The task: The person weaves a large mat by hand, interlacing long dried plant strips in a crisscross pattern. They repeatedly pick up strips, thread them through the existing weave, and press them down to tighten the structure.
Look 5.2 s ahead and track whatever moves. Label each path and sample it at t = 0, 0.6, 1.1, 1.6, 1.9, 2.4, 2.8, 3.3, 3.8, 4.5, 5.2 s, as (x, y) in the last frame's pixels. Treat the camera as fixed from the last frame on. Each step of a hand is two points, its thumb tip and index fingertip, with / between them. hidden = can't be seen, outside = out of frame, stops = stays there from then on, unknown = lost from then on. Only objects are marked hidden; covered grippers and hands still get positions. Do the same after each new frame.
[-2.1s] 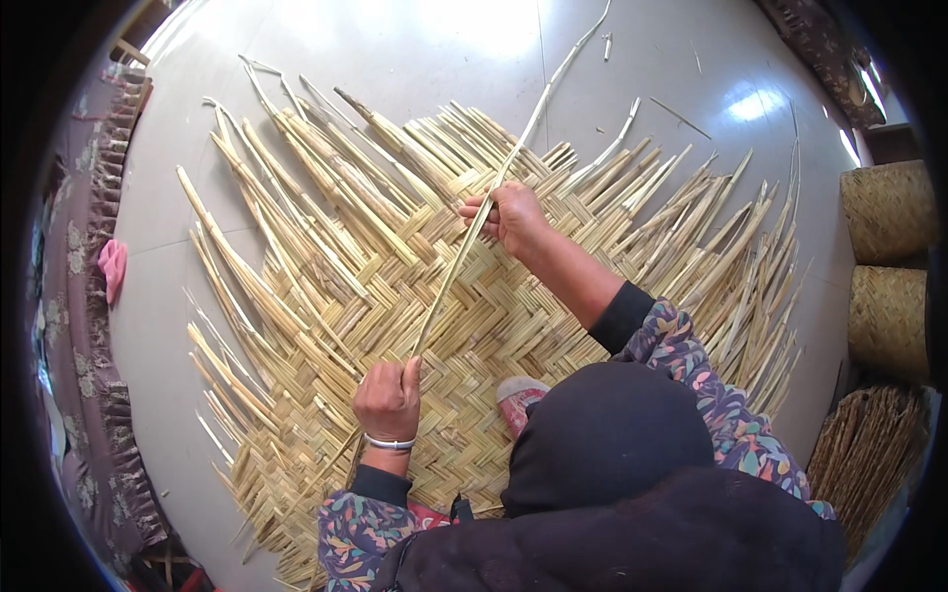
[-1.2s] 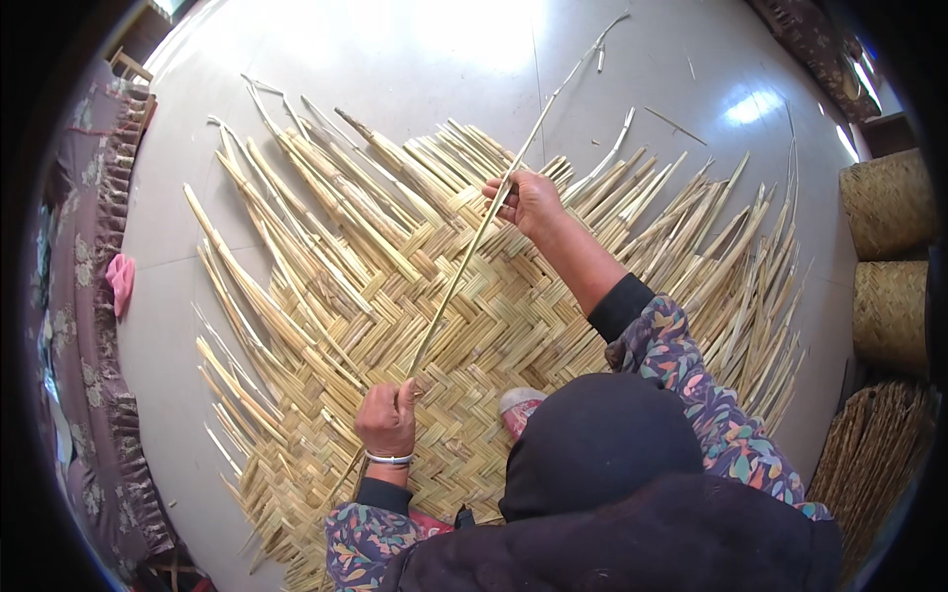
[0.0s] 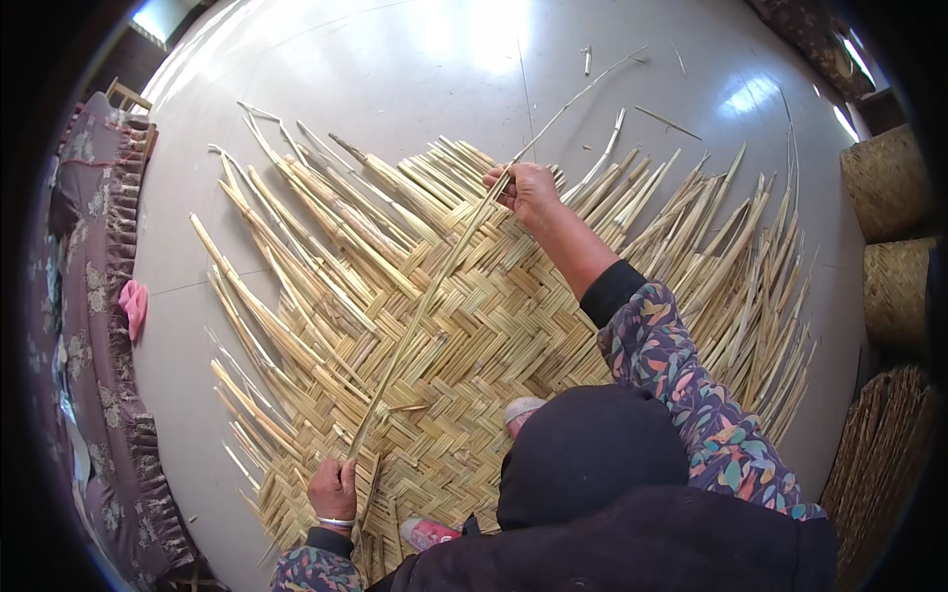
long dried reed strip: (462, 244) (441, 260) (404, 319) (414, 324) (418, 327) (433, 311) (440, 295) (451, 281) (465, 271) (423, 327) (420, 330)
left hand: (351, 461)/(342, 475) (339, 459)/(330, 465) (405, 340)/(403, 340) (410, 348)/(410, 352) (417, 365)/(417, 370) (423, 379)/(427, 387) (426, 382)/(431, 390) (428, 385)/(433, 391) (425, 393)/(429, 400) (409, 368)/(420, 381) (401, 357)/(410, 376)
right hand: (506, 167)/(500, 166) (465, 203)/(458, 206) (403, 326)/(399, 335) (414, 333)/(409, 344) (423, 313)/(415, 325) (437, 274)/(433, 282) (449, 248)/(447, 254) (462, 238)/(460, 237) (485, 205)/(483, 201) (428, 342)/(407, 330) (413, 342)/(416, 340)

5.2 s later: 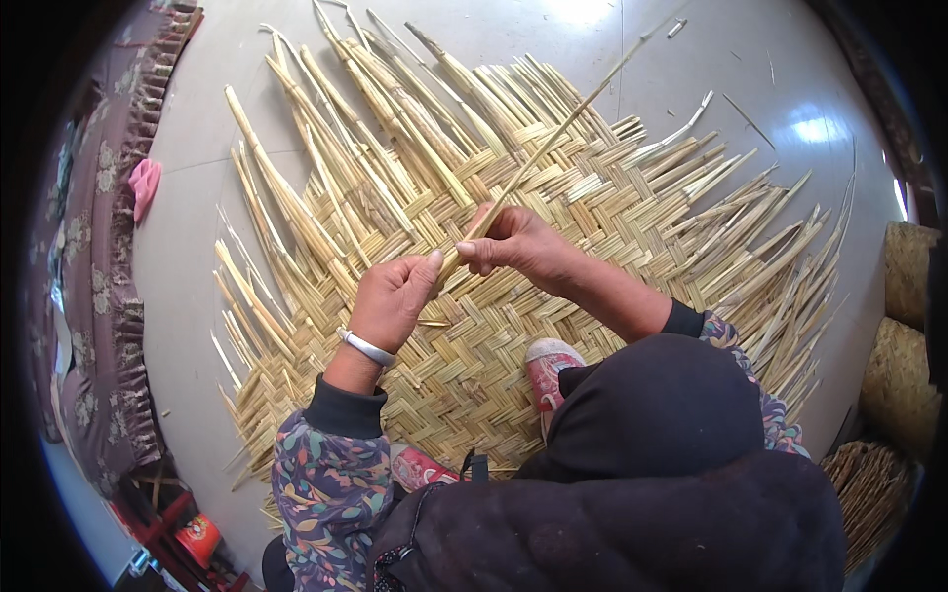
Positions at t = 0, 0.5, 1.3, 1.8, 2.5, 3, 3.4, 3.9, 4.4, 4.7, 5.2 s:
long dried reed strip: (471, 238) (473, 235) (465, 231) (456, 220) (389, 215) (154, 244) (312, 252) (206, 192) (297, 306) (323, 302) (366, 288)
left hand: (443, 263)/(445, 287) (456, 269)/(448, 279) (425, 295)/(423, 307) (425, 270)/(414, 275) (350, 289)/(336, 286) unknown
right hand: (463, 249)/(464, 248) (464, 233)/(465, 232) (505, 167)/(496, 171) (503, 163)/(489, 161) (506, 86)/(488, 83) (159, 206)/(156, 230) unknown

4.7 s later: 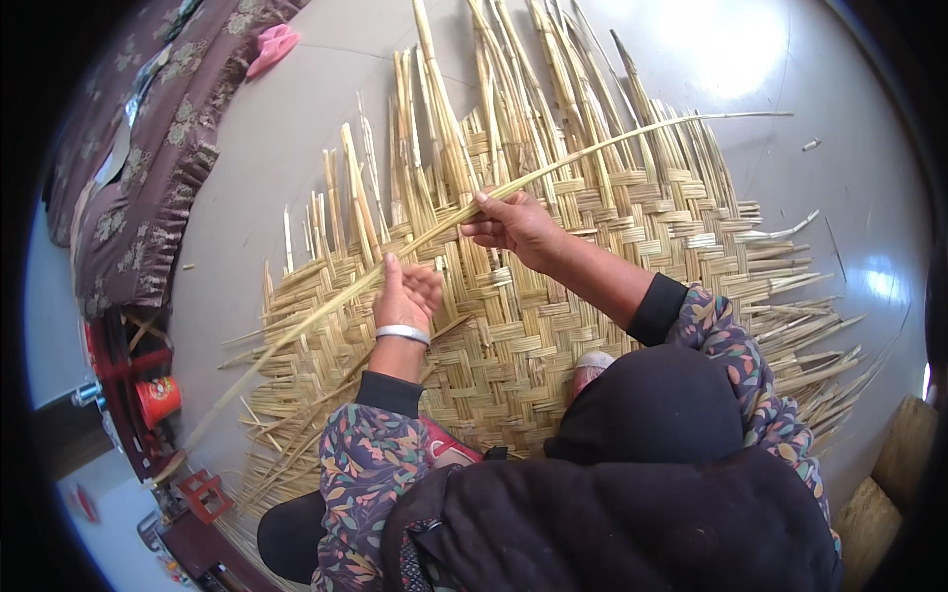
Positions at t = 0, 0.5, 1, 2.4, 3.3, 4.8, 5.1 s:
long dried reed strip: (447, 225) (492, 233) (495, 235) (504, 274) (516, 266) (517, 254) (506, 233)
left hand: (393, 247)/(414, 266) (474, 236)/(473, 246) (476, 239)/(473, 245) (488, 296)/(485, 302) (519, 279)/(511, 286) (507, 263)/(501, 277) (496, 237)/(493, 251)
right hand: (479, 194)/(470, 212) (499, 217)/(490, 231) (507, 215)/(495, 222) (512, 252)/(513, 255) (521, 241)/(517, 244) (558, 208)/(552, 209) (542, 210)/(533, 210)

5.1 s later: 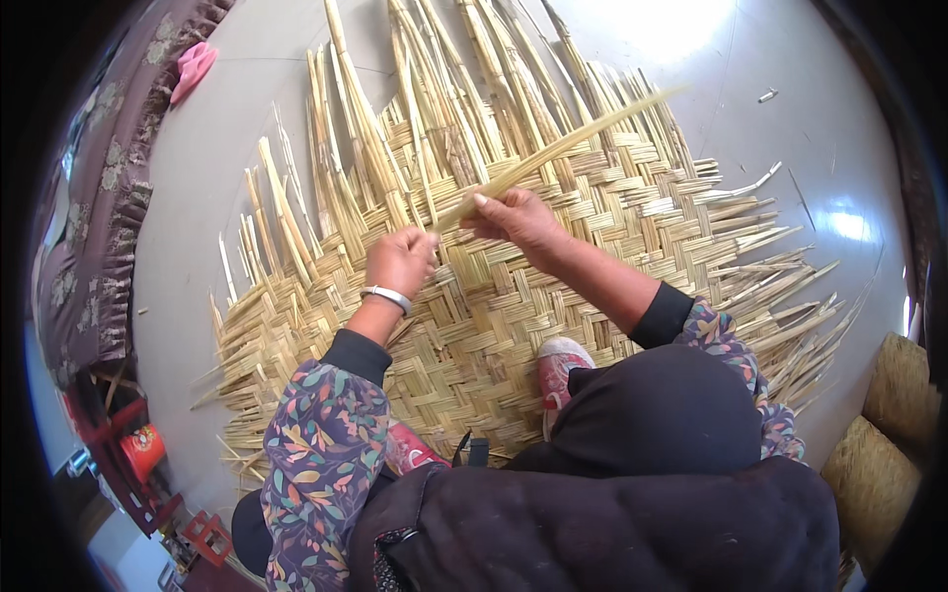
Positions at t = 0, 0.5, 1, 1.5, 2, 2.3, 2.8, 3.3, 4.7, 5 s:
long dried reed strip: (441, 226) (384, 161) (390, 232) (397, 236) (400, 231) (399, 233) (384, 223) (386, 150) (418, 193) (414, 194)
left hand: (431, 233)/(431, 248) (390, 167)/(389, 178) (376, 145)/(385, 152) (389, 139)/(397, 145) (384, 142)/(398, 145) (393, 141)/(404, 141) (382, 139)/(393, 133) (389, 142)/(395, 148) (491, 151)/(478, 156) (481, 145)/(470, 158)
right hand: (477, 197)/(468, 197) (452, 135)/(456, 137) (439, 129)/(454, 133) (419, 125)/(434, 131) (421, 122)/(428, 131) (420, 121)/(425, 131) (412, 103)/(412, 114) (444, 82)/(435, 79) (519, 125)/(509, 120) (502, 116)/(506, 105)

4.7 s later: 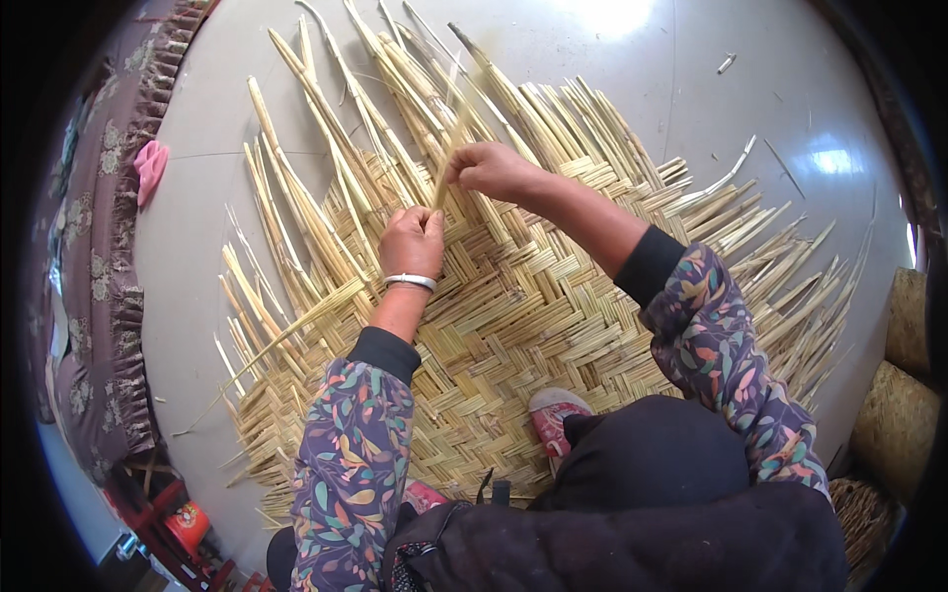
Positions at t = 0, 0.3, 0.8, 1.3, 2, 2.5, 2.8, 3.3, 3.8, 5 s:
long dried reed strip: (379, 275) (377, 275) (373, 276) (369, 278) (375, 274) (414, 240) (488, 199) (439, 233) stops
left hand: (441, 213)/(430, 220) (430, 208)/(423, 223) (421, 208)/(421, 226) (443, 207)/(433, 212) (437, 246)/(429, 227) (484, 206)/(473, 182) (509, 188)/(499, 186) (488, 172)/(477, 186) (481, 172)/(478, 194) (483, 175)/(481, 195)
right hand: (462, 180)/(452, 175) (445, 170)/(449, 155) (428, 177)/(438, 171) (444, 164)/(441, 157) (501, 184)/(494, 182) (549, 159)/(540, 150) (566, 156)/(559, 154) (497, 145)/(501, 128) (498, 151)/(503, 139) (499, 152)/(500, 148)

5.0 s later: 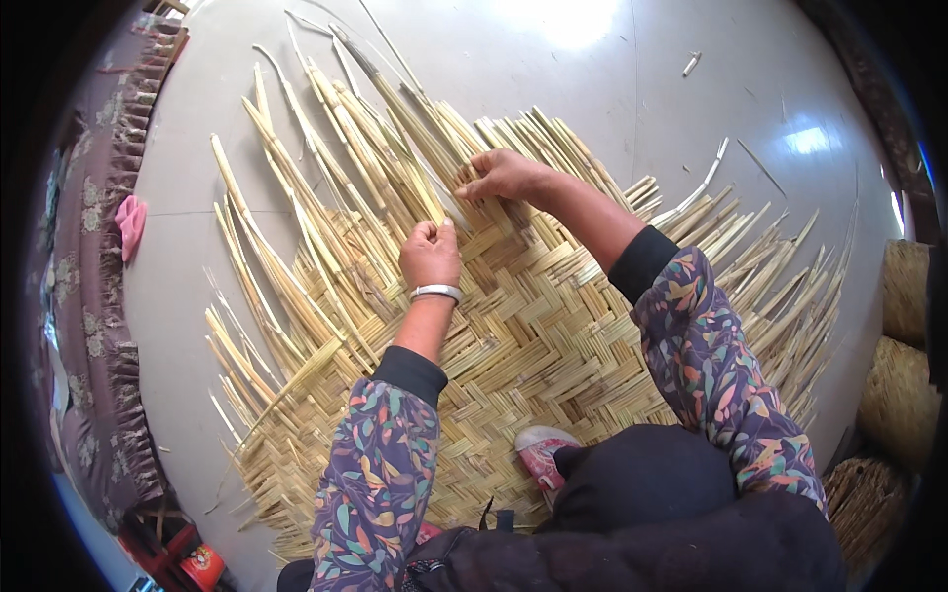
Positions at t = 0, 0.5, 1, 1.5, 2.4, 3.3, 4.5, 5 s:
long dried reed strip: (401, 293) (405, 287) (432, 259) (438, 261) (439, 247) (439, 247) (431, 240) (434, 238)
left hand: (446, 220)/(446, 241) (458, 220)/(452, 230) (464, 218)/(461, 221) (459, 225)/(454, 226) (439, 242)/(403, 220) (428, 228)/(408, 224) (434, 234)/(400, 232) (440, 232)/(397, 233)
right hand: (459, 196)/(461, 190) (462, 200)/(461, 191) (477, 176)/(471, 171) (491, 181)/(486, 175) (501, 187)/(502, 175) (507, 189)/(514, 182) (488, 179)/(492, 167) (493, 175)/(489, 169)

